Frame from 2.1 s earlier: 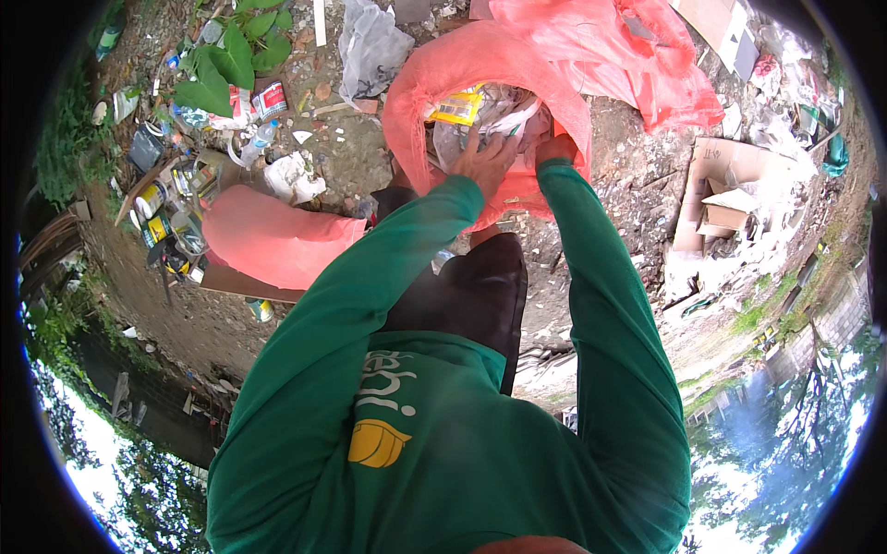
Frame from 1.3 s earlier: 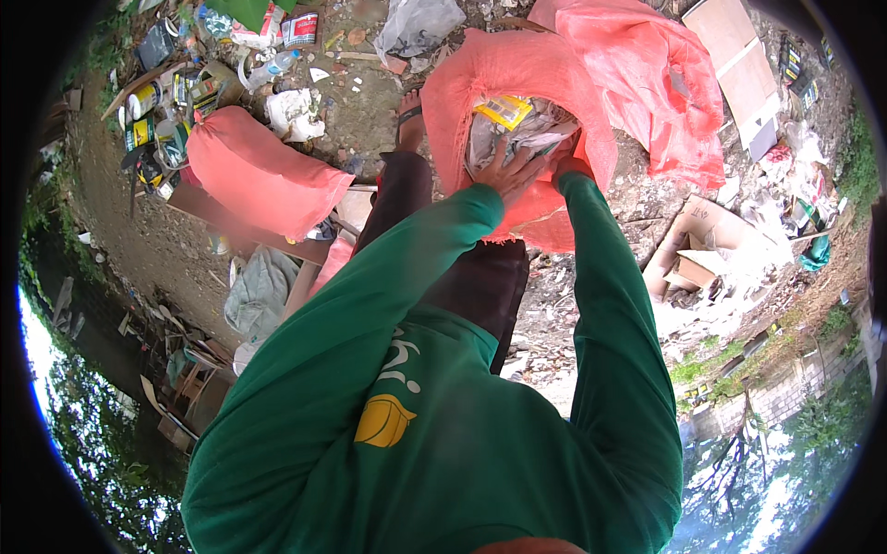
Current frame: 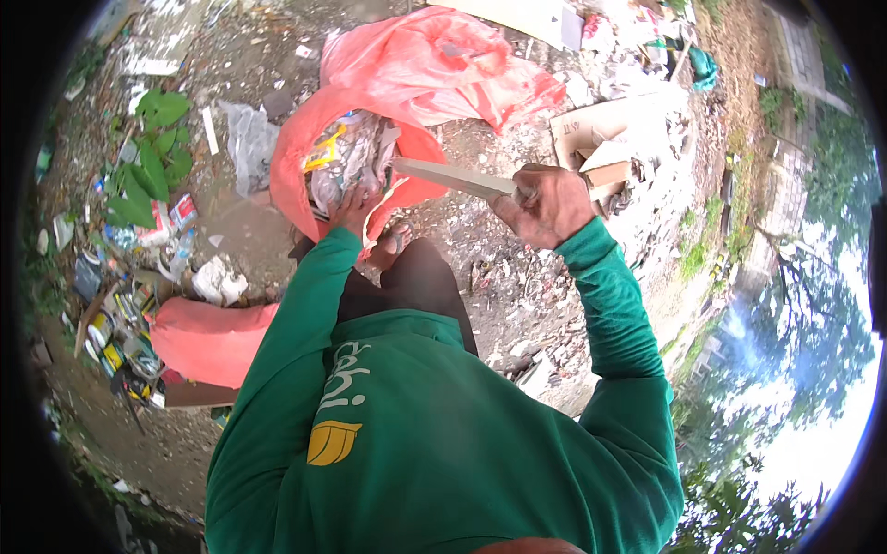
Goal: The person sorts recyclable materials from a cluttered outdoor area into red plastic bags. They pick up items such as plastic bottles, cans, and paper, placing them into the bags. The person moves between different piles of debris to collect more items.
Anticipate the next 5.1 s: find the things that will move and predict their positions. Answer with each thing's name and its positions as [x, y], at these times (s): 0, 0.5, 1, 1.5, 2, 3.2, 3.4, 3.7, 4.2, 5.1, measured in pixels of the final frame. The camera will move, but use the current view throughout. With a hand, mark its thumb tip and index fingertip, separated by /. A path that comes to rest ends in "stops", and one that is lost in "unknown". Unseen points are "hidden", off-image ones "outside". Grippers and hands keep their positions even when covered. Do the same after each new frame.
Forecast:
long wooden stick: [462, 179] [505, 300] [629, 341] hidden hidden hidden hidden hidden hidden hidden
green and white cardboard packaging: hidden hidden hidden hidden hidden [414, 162] [423, 164] [445, 159] [421, 171] [404, 209]
left hand: [370, 234]/[372, 194] [335, 187]/[339, 167] [333, 213]/[331, 185] [385, 267]/[397, 261] [385, 250]/[397, 227] [392, 269]/[401, 245] [388, 263]/[405, 236] [385, 262]/[403, 236] [384, 265]/[396, 246] [372, 272]/[390, 250]
right hand: [501, 207]/[521, 195] [489, 338]/[485, 337] [631, 355]/[621, 357] [413, 204]/[441, 226] [425, 181]/[436, 159] [438, 185]/[444, 180] [447, 192]/[454, 191] [471, 176]/[483, 182] [443, 137]/[452, 137] [434, 186]/[437, 189]

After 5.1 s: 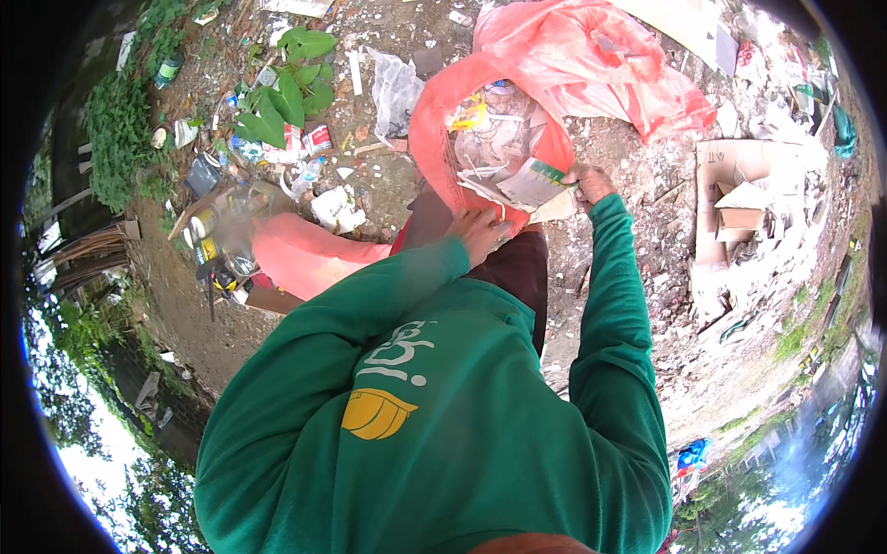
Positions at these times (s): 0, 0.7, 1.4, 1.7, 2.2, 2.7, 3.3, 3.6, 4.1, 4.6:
open red woven sack of waste: [489, 138] [497, 147] [523, 142] [504, 132] [497, 137] [495, 131] [507, 127] [505, 125] [481, 122] [477, 118]
green and white cardboard packaging: [535, 188] [559, 153] [677, 207] stops
left hand: [488, 239]/[511, 224] [480, 218]/[495, 203] [512, 209]/[532, 175] [458, 161]/[436, 126] [430, 177]/[417, 179] [414, 163]/[408, 132] [449, 170]/[447, 155] [449, 149]/[450, 113] [425, 123]/[431, 79] [425, 119]/[432, 81]
right hand: [570, 175]/[572, 179] [593, 170]/[590, 173] [663, 198]/[661, 198] [565, 166]/[567, 159] [482, 192]/[491, 177] [476, 159]/[466, 138] [559, 150]/[568, 144] [566, 152]/[556, 148] [475, 124]/[461, 110] [468, 98]/[482, 90]

